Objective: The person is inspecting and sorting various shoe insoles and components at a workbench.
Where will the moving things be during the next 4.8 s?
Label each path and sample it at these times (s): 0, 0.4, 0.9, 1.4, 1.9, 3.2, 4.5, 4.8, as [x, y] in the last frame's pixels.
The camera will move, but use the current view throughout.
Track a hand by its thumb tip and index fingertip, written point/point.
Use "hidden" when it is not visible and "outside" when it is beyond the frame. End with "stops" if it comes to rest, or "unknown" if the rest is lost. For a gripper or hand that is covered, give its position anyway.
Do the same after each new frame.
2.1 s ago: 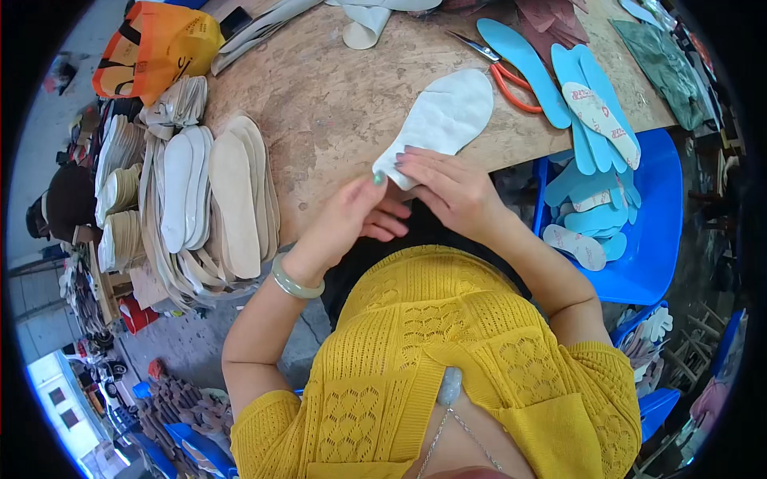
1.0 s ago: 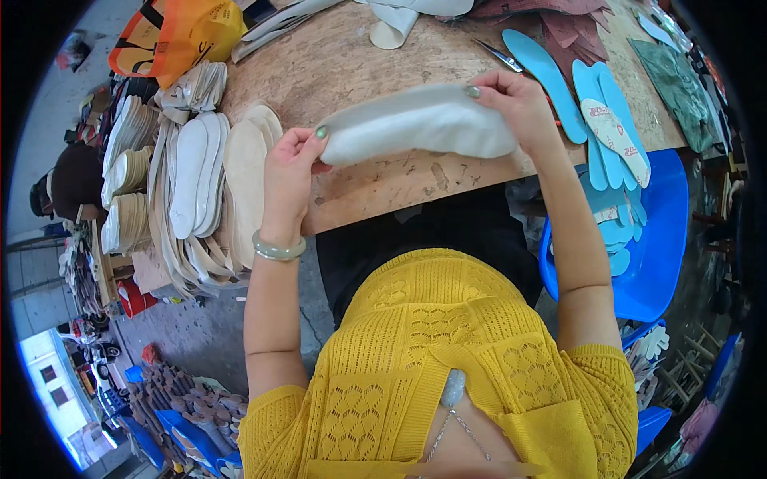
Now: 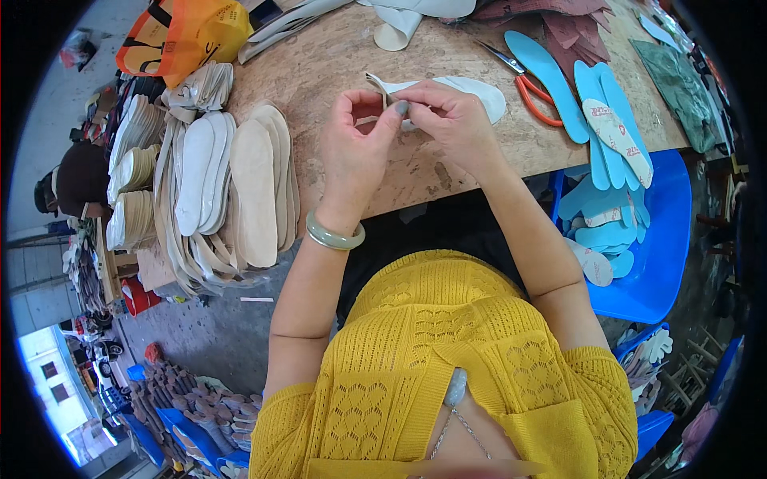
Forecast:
white and beige insole cover with ragged edge: [449, 96] [508, 49] [595, 35] [509, 79] [514, 80] [507, 47] [509, 70] [507, 73]
smooth white insole cover: [453, 91] [385, 70] [355, 76] stops
left hand: [395, 109]/[382, 99] [319, 71]/[318, 65] [447, 47]/[410, 7] [502, 25]/[501, 37] [497, 36]/[504, 49] [476, 31]/[488, 46] [462, 56]/[468, 81] [469, 46]/[474, 69]
right hand: [410, 104]/[395, 96] [572, 58]/[559, 39] [630, 46]/[615, 23] [517, 27]/[511, 25] [515, 26]/[504, 26] outside [548, 33]/[533, 30] [549, 35]/[532, 31]

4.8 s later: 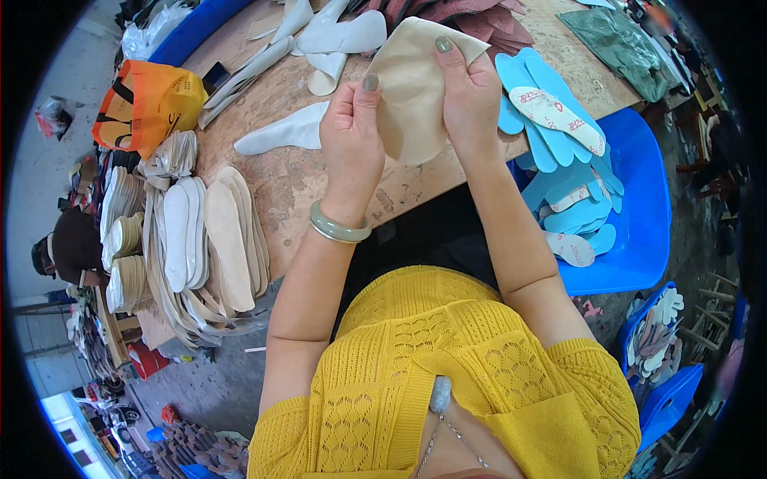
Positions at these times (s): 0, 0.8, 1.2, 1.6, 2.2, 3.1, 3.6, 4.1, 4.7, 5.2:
white and beige insole cover with ragged edge: [413, 91] [369, 143] [397, 165] [356, 135] [370, 162] [382, 180] [373, 185] [398, 180] stops
left hand: [370, 79]/[384, 96] [397, 82]/[387, 81] [361, 110]/[344, 118] [346, 74]/[362, 63] [357, 195]/[357, 153] [343, 227]/[344, 211] [333, 258]/[324, 224] [317, 253]/[313, 227] [321, 246]/[314, 229] [327, 246]/[319, 231]
right hand: [444, 41]/[432, 42] [392, 91]/[401, 60] [398, 138]/[399, 127] [395, 144]/[383, 72] [388, 120]/[368, 95] [424, 173]/[410, 160] [430, 164]/[420, 150] [547, 188]/[549, 172] [531, 212]/[526, 189] [639, 196]/[634, 187]

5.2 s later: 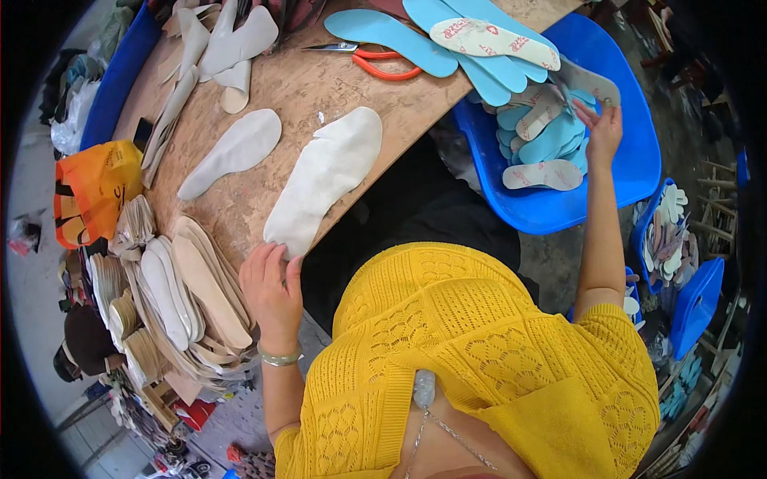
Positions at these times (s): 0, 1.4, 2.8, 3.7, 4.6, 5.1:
small blue foam insole with printed back: [585, 79] [352, 114] [233, 197] [264, 195] [246, 182] [364, 190]
second small blue foam insole: hidden [275, 6] [275, 43] [263, 119] [242, 178] [362, 186]
large blue foam insole: hidden [359, 32] [363, 60] [396, 40] [381, 63] [381, 63]
left hand: [293, 262]/[279, 250] [315, 74]/[334, 55] [205, 169]/[222, 130] [201, 161]/[202, 141] [176, 157]/[249, 110] [316, 233]/[308, 204]
right hand: [610, 102]/[601, 93] [467, 109]/[457, 96] [383, 79]/[367, 41] [420, 66]/[403, 28] [391, 99]/[371, 60] [408, 127]/[386, 103]

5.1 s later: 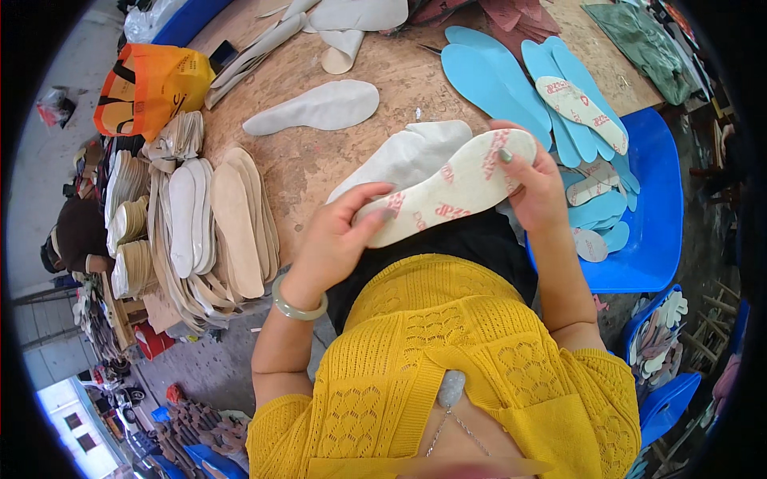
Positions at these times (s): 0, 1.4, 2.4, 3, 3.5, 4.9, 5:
white and beige insole cover with ragged edge: [401, 159] [336, 136] [343, 84] [367, 69] [385, 62] stops
small blue foam insole with printed back: [446, 192] [427, 173] [410, 163] [420, 166] [422, 142] [461, 138] [461, 138]
second small blue foam insole: [446, 188] [426, 171] [410, 161] [420, 163] [425, 138] [469, 134] [469, 134]
large blue foam insole: [489, 91] [489, 91] [489, 91] [489, 91] [492, 80] [561, 59] [561, 59]
blue insole with red-printed white backing: [582, 113] [582, 113] [582, 113] [582, 113] [582, 113] [600, 49] [599, 47]
left hand: [388, 212]/[386, 183] [281, 121]/[272, 109] [289, 78]/[290, 69] [348, 82]/[348, 68] [413, 125]/[415, 114] outside outside
right hand: [505, 156]/[491, 126] [453, 126]/[448, 112] [454, 128]/[450, 100] [484, 122]/[478, 91] [505, 121]/[515, 81] [600, 30]/[597, 19] [606, 22]/[601, 12]

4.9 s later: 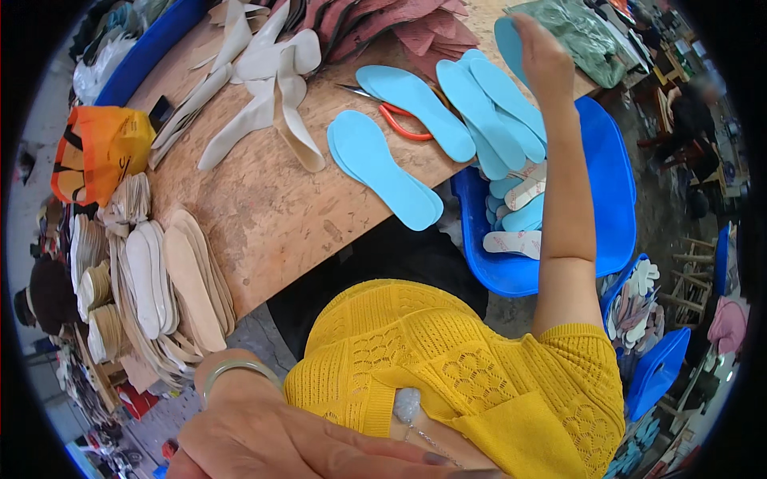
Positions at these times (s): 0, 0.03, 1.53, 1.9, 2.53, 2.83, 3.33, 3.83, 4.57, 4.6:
small blue foam insole with printed back: [378, 176] [378, 176] [378, 176] [378, 176] [378, 176] [378, 176] [378, 176] [378, 176] [324, 206] [326, 206]
second small blue foam insole: [385, 170] [385, 170] [385, 170] [385, 170] [385, 170] [385, 170] [385, 170] [385, 170] [326, 203] [328, 204]
large blue foam insole: [422, 105] [422, 105] [465, 88] [486, 110] [486, 110] [486, 110] [486, 110] [478, 89] [427, 118] [453, 104]
second large blue foam insole: [417, 108] [417, 108] [461, 88] [480, 111] [480, 111] [480, 111] [480, 111] [472, 92] [422, 122] [448, 109]
blue insole with red-printed white backing: [513, 50] [511, 49] [512, 96] [499, 90] [506, 89] [507, 80] [527, 98] stops
left hand: outside outside [335, 223]/[333, 196] [359, 224]/[359, 201] [360, 223]/[365, 208] [361, 224]/[366, 211] [360, 223]/[365, 209] [357, 221]/[362, 203] [307, 206]/[323, 195] [313, 203]/[330, 192]
right hand: [512, 30]/[508, 20] [517, 21]/[512, 11] [462, 150]/[450, 123] [492, 109]/[505, 87] [503, 111]/[523, 89] [517, 100]/[525, 85] [531, 92]/[552, 73] [487, 118]/[487, 92] [468, 196]/[457, 178] [488, 183]/[483, 164]

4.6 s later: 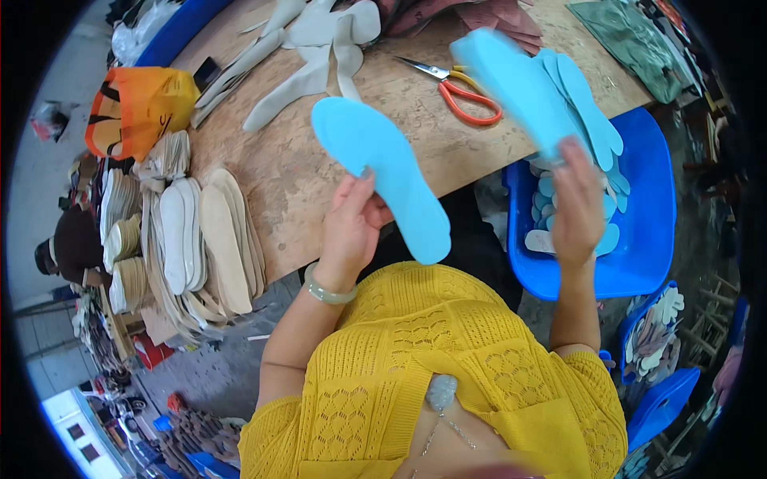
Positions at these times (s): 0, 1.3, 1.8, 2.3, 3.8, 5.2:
white and beige insole cover with ragged edge: [348, 63] [348, 91] [349, 127] [371, 105] [366, 179] [370, 180]
small blue foam insole with printed back: [385, 175] [459, 78] [481, 105] stops
second small blue foam insole: [388, 172] [461, 76] [484, 101] [484, 101] [484, 101] [467, 74]
large blue foam insole: [521, 93] [569, 101] stops
left hand: [366, 171]/[384, 163] [346, 101]/[338, 107] [315, 106]/[330, 107] [356, 102]/[360, 86] [315, 223]/[320, 209] [320, 245]/[315, 225]
right hand: [544, 180]/[543, 159] [486, 119]/[481, 96] [374, 129]/[370, 104] [390, 78]/[390, 47] [412, 149]/[409, 130] [501, 94]/[495, 69]

